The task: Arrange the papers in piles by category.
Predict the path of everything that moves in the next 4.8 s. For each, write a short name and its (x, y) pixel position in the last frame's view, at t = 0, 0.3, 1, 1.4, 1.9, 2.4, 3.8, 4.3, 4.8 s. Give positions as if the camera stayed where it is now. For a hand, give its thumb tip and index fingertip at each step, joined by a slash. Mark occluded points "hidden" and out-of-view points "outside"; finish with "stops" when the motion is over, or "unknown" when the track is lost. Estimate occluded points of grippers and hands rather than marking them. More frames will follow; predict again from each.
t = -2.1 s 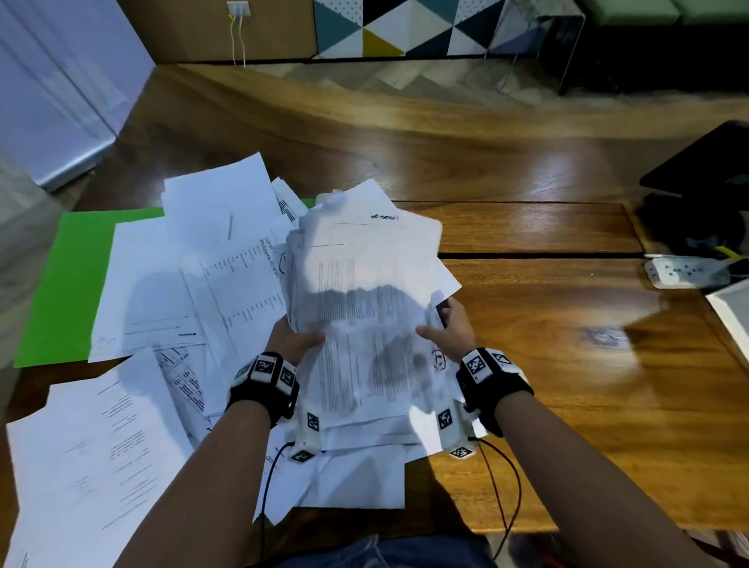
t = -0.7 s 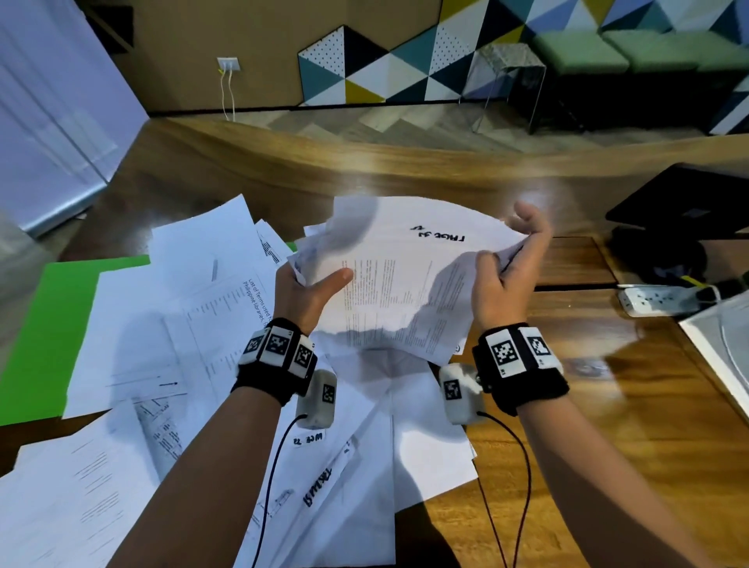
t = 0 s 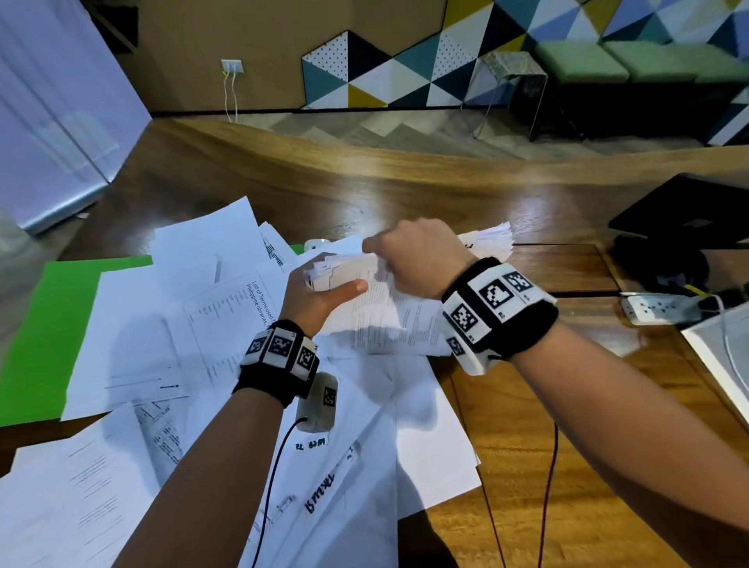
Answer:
thick stack of white papers: (386, 302) (407, 255) (404, 291) (404, 286) (429, 299) (418, 298) (265, 357) (275, 394) (295, 405)
few blank white sheets: (433, 445) (433, 445) (433, 445) (433, 445) (433, 445) (433, 445) (392, 310) (415, 382) (442, 353)
left hand: (364, 284)/(348, 264) (335, 288)/(320, 289) (348, 308)/(319, 280) (336, 318)/(338, 297) (410, 306)/(411, 266) (389, 282)/(391, 256) (240, 368)/(230, 373) (238, 402)/(222, 411) (261, 413)/(237, 414)
right hand: (389, 254)/(360, 241) (463, 195)/(447, 177) (464, 310)/(500, 275) (453, 312)/(463, 291) (448, 321)/(456, 299) (444, 303)/(448, 280) (435, 324)/(438, 322) (433, 413)/(461, 391) (494, 386)/(500, 389)

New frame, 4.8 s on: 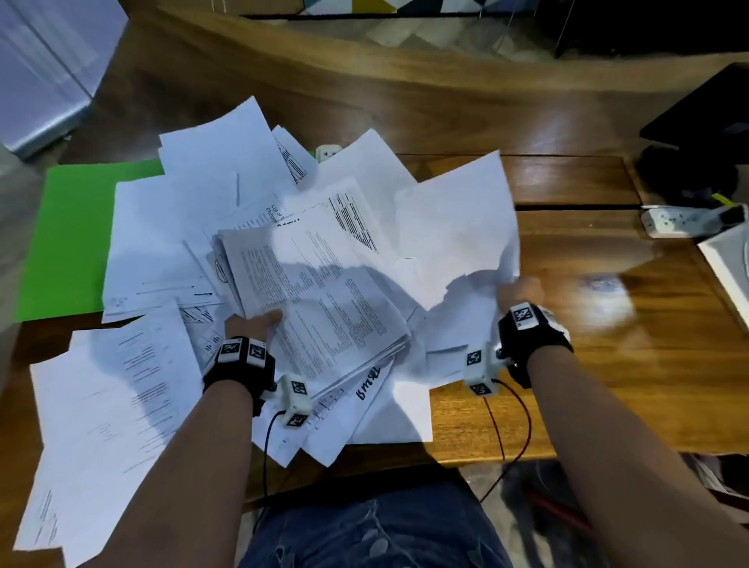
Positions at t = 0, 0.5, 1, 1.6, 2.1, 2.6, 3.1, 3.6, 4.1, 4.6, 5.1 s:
thick stack of white papers: (314, 305) (347, 310) (343, 313) (341, 299) (277, 273) (256, 279) (260, 279) (265, 281) (300, 283) (271, 293) (307, 273)
few blank white sheets: (459, 258) (547, 156) (372, 264) (355, 290) hidden hidden hidden hidden hidden hidden hidden
sheets with 'List of Terms' page: (252, 220) (252, 220) (252, 220) (252, 220) (344, 243) (309, 210) (308, 211) (303, 222) (415, 155) (316, 217) (286, 245)
left hand: (283, 309)/(258, 312) (314, 314)/(281, 324) (318, 295)/(299, 311) (326, 303)/(309, 316) (247, 280)/(225, 289) (217, 296)/(197, 289) (220, 296)/(200, 286) (222, 300)/(202, 293) (258, 301)/(237, 294) (253, 262)/(241, 278) (279, 274)/(239, 284)
right hand: (508, 289)/(513, 294) (581, 210)/(583, 211) (426, 287)/(423, 270) (409, 309)/(421, 261) (410, 260)/(410, 241) (367, 242)/(387, 234) (352, 237)/(367, 227) (371, 247)/(360, 243) (490, 165)/(490, 169) (400, 215)/(401, 219) (334, 256)/(366, 243)

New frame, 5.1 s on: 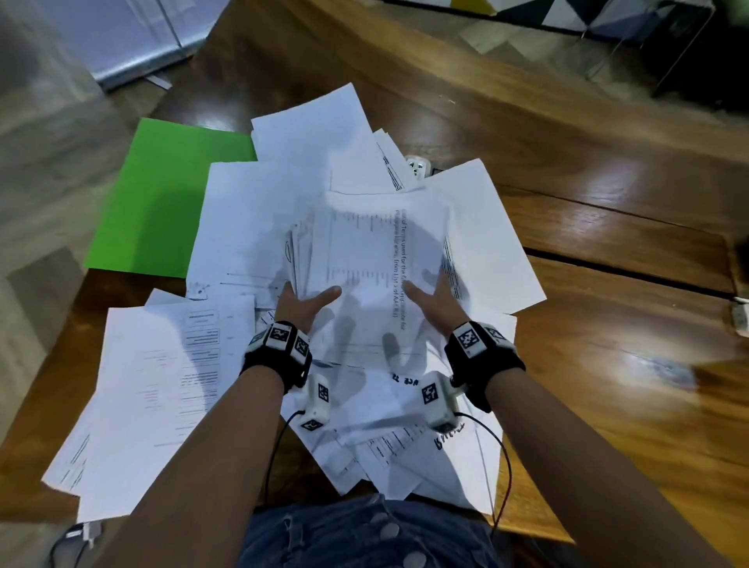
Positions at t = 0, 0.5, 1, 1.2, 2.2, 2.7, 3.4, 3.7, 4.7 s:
thick stack of white papers: (369, 287) (370, 281) (373, 279) (372, 280) (484, 166) (441, 205) (357, 244) (314, 307) (316, 312)
bunch of white sheets with blank backs: hidden hidden hidden hidden (418, 432) (418, 432) (418, 432) (430, 430) (500, 349)
left hand: (343, 285)/(296, 278) (329, 302)/(282, 285) (333, 305)/(300, 293) (336, 304)/(291, 288) (408, 214)/(372, 175) (397, 234)/(380, 207) (313, 250)/(306, 220) (265, 309)/(254, 284) (273, 319)/(261, 295)
right hand: (403, 280)/(434, 270) (461, 364)/(467, 353) (456, 390)/(466, 380) (475, 368)/(472, 368) (508, 221)/(557, 172) (499, 251)/(513, 202) (448, 282)/(468, 262) (423, 346)/(466, 324) (543, 351)/(539, 348)

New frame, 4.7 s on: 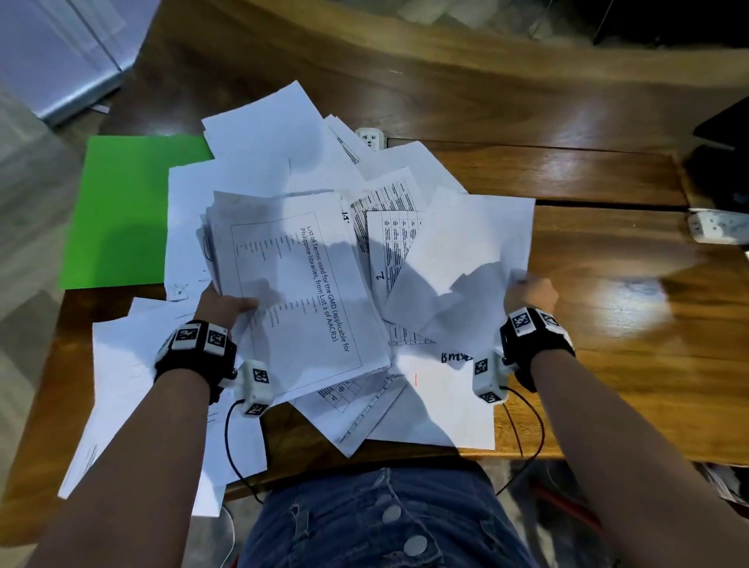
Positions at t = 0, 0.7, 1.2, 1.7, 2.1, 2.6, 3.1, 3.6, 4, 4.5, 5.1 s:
thick stack of white papers: (298, 293) (304, 304) (306, 304) (306, 309) (308, 311) (327, 304) (329, 302) (329, 303) (328, 296) (305, 278) (314, 292)
bunch of white sheets with blank backs: (459, 269) (428, 270) (483, 276) (435, 334) (433, 335) (536, 226) (324, 271) hidden hidden hidden hidden
sheets printed with dense table: (386, 201) (386, 201) (386, 201) (386, 201) (386, 201) (386, 201) (386, 201) (386, 182) (402, 184) (407, 169) (413, 198)
left hand: (257, 305)/(242, 287) (257, 312)/(240, 296) (257, 312)/(239, 293) (257, 316)/(240, 296) (259, 320)/(240, 301) (282, 311)/(264, 296) (281, 267)/(273, 275) (290, 297)/(278, 285) (289, 301)/(284, 286) (267, 285)/(259, 267) (275, 290)/(253, 278)
right hand: (518, 287)/(515, 287) (463, 282)/(488, 272) (531, 285)/(540, 279) (469, 327)/(485, 321) (453, 323)/(476, 317) (560, 221)/(562, 219) (380, 268)/(410, 243) (400, 261)/(422, 233) (428, 247)/(436, 249) (441, 215)/(470, 193) (437, 237)/(475, 218)

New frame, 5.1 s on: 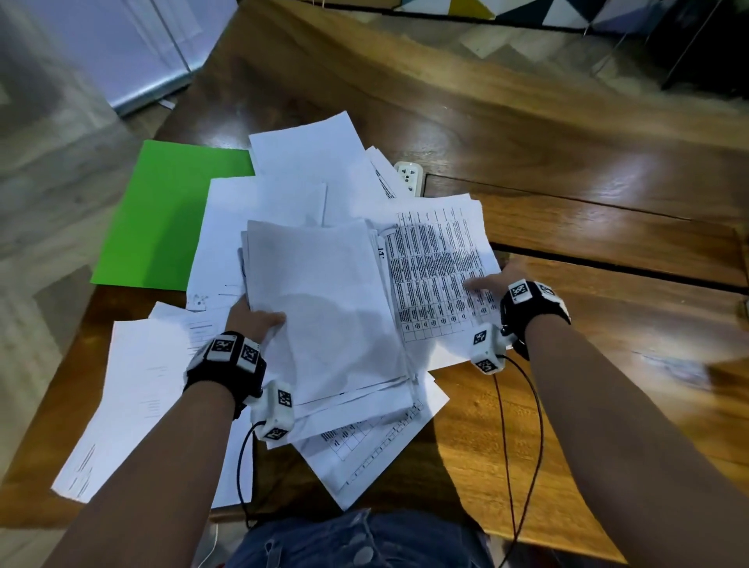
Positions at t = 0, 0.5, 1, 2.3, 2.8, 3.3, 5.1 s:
thick stack of white papers: (328, 322) (328, 330) (337, 341) (212, 260) (229, 253) (274, 261) hidden
sheets printed with dense table: (435, 272) (510, 229) (346, 327) (186, 241) (197, 227) (238, 239) hidden
blank sheets with 'TASKLIST' page: (314, 158) (314, 158) (314, 158) (314, 158) (305, 173) (372, 162) (438, 273)
left hand: (290, 316)/(271, 299) (287, 324)/(273, 310) (288, 287)/(279, 293) (174, 271)/(164, 261) (192, 258)/(177, 250) (235, 258)/(219, 258) unknown
right hand: (462, 285)/(506, 269) (557, 246)/(558, 247) (409, 321)/(410, 311) (393, 209)/(408, 187) (370, 206)/(391, 200) (446, 231)/(447, 217) (517, 283)/(522, 281)

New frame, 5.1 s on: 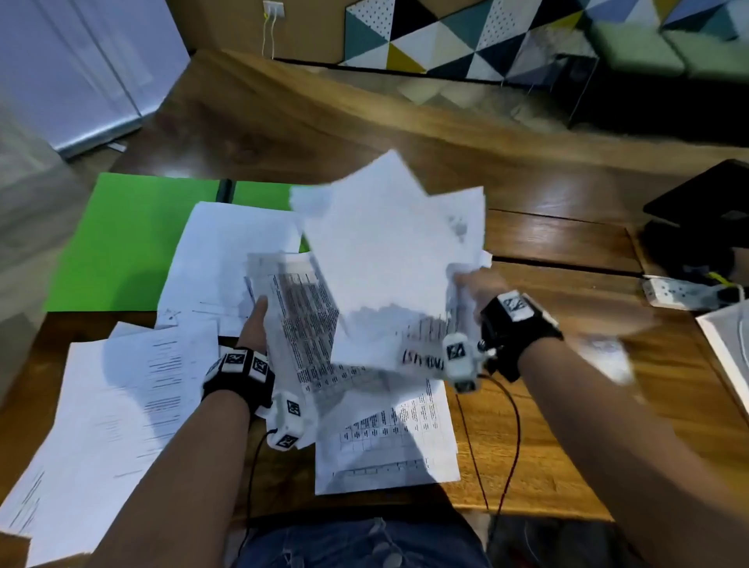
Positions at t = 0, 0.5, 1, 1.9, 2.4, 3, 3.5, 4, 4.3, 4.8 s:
thick stack of white papers: hidden (339, 341) (332, 331) (330, 334) (331, 331) (294, 290) (248, 309) (253, 312) (294, 328) (337, 343)
blank sheets with 'TASKLIST' page: (386, 263) (339, 329) (327, 320) hidden hidden hidden hidden hidden hidden hidden
single sheet printed with table: hidden (438, 254) (438, 254) (434, 261) (438, 263) (480, 258) (384, 364) (383, 362) (487, 264) (380, 312)
small pile of table printouts: (386, 433) (386, 433) (386, 433) (386, 433) (386, 433) (386, 433) (386, 433) (382, 444) (471, 293) hidden
right hand: (456, 274)/(461, 274) (418, 314)/(416, 324) (398, 259)/(395, 264) (410, 291)/(438, 285) (458, 290)/(468, 294) (523, 278)/(525, 273) (411, 384)/(453, 367) (428, 367)/(438, 374) (535, 295)/(537, 285) (420, 331)/(446, 315)

